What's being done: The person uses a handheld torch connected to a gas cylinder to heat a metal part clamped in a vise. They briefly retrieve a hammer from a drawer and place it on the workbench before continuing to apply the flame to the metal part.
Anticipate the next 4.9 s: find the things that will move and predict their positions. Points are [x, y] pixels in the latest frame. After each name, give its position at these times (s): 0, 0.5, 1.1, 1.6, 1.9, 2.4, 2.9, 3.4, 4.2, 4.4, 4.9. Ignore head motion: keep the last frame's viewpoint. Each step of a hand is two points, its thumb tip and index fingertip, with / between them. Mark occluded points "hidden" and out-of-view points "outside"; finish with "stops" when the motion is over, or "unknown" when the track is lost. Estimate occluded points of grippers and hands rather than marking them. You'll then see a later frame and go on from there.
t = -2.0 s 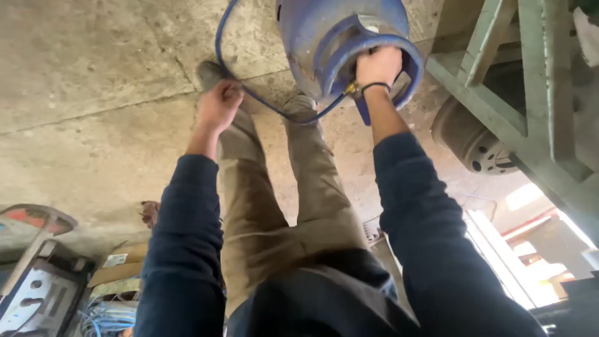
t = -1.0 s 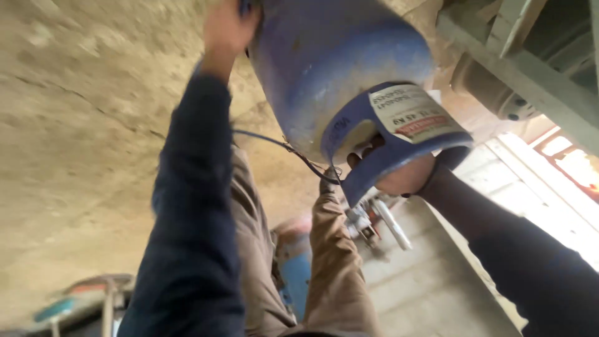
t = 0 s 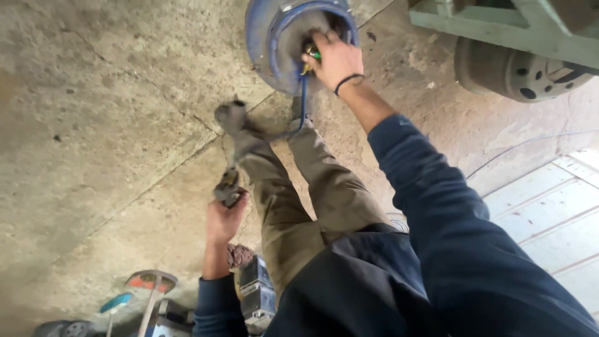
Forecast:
blue gas cylinder: [299, 39] [293, 17] stops
handheld gas torch: [230, 174] [310, 204] [327, 209] [415, 203] [529, 211] outside outside outside outside outside outside
blue gas hose: [295, 129] [258, 180] [326, 187] [399, 176] [455, 194] [566, 182] outside outside outside outside outside
green lighter: [315, 54] [386, 152] [394, 208] [396, 236] [509, 249] outside outside outside outside outside outside
left hand: [245, 195]/[243, 195] [291, 233]/[283, 219] [293, 227]/[289, 227] [388, 220]/[382, 222] [498, 227]/[490, 226] outside outside outside outside outside outside
right hand: [303, 58]/[314, 36] [392, 138]/[381, 147] [409, 200]/[388, 201] [409, 227]/[391, 227] [506, 245]/[497, 229] outside outside outside outside outside outside

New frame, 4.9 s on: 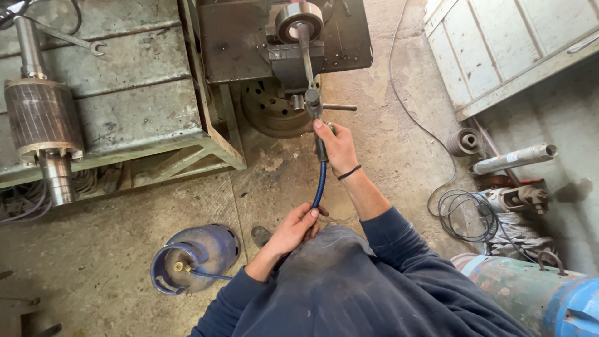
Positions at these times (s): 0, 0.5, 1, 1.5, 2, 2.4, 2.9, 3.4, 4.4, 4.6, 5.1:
blue gas hose: [317, 199] [317, 198] [316, 197] [317, 198] [316, 199] [316, 199] [316, 199] [315, 198] [314, 198] [311, 207] [304, 224]
left hand: [316, 211]/[326, 214] [315, 209]/[324, 214] [314, 210]/[324, 215] [315, 210]/[325, 215] [315, 210]/[325, 214] [314, 210]/[324, 215] [316, 209]/[326, 213] [315, 209]/[325, 213] [314, 207]/[323, 212] [303, 205]/[318, 213] [239, 246]/[240, 252]

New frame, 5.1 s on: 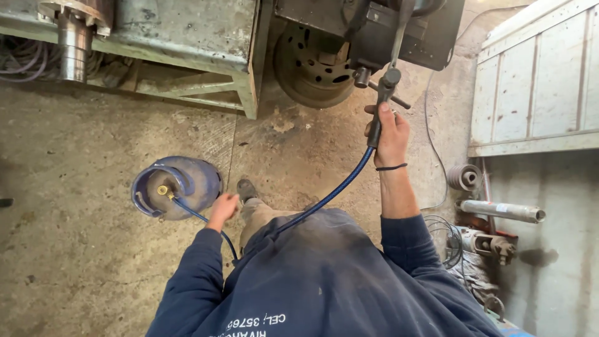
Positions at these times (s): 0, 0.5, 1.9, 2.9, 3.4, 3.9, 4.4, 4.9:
handheld gas torch: [390, 79] [389, 80] [393, 80] [388, 81] [392, 80] [404, 80] [400, 77] [396, 77]
left hand: [239, 194]/[237, 200] [246, 191]/[246, 193] [248, 194]/[248, 197] [249, 193]/[249, 196] [250, 192]/[249, 194] [257, 186]/[256, 188] stops
right hand: [384, 105]/[369, 112] [383, 105]/[368, 111] [387, 104]/[372, 112] [382, 106]/[367, 113] [385, 106]/[370, 112] [398, 105]/[383, 112] [393, 103]/[379, 111] [390, 103]/[377, 110]

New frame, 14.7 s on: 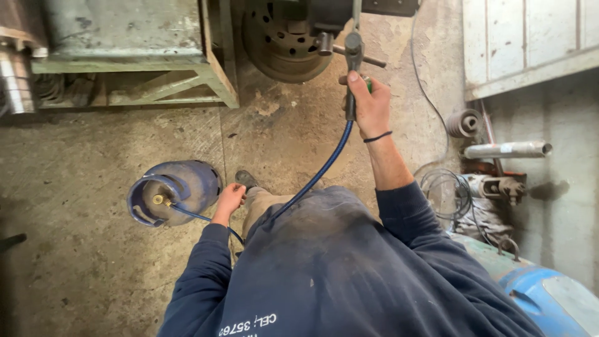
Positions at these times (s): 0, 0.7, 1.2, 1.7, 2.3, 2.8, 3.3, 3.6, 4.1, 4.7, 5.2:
handheld gas torch: [354, 49] [356, 45] [360, 46] [408, 123] [502, 255] [515, 251] hidden hidden hidden hidden hidden
blue gas hose: [309, 185] [313, 195] [310, 201] [357, 262] [316, 290] [336, 300] [200, 292] [200, 292] hidden hidden hidden
green lighter: [368, 84] [372, 84] [375, 84] [415, 159] hidden hidden hidden [297, 176] [215, 291] outside outside
left hand: [245, 186]/[245, 188] [244, 220]/[254, 214] [223, 264]/[241, 249] [241, 270]/[252, 262] [203, 264]/[213, 260] [230, 279]/[231, 273] [222, 287]/[222, 267] [236, 287]/[232, 273] [200, 324]/[184, 309] outside outside
right hand: [353, 73]/[342, 83] [356, 75]/[345, 84] [358, 74]/[347, 84] [408, 150]/[387, 149] [494, 273]/[468, 240] [497, 265]/[495, 239] [331, 214]/[326, 215] [291, 187]/[298, 178] [211, 287]/[214, 282] outside outside

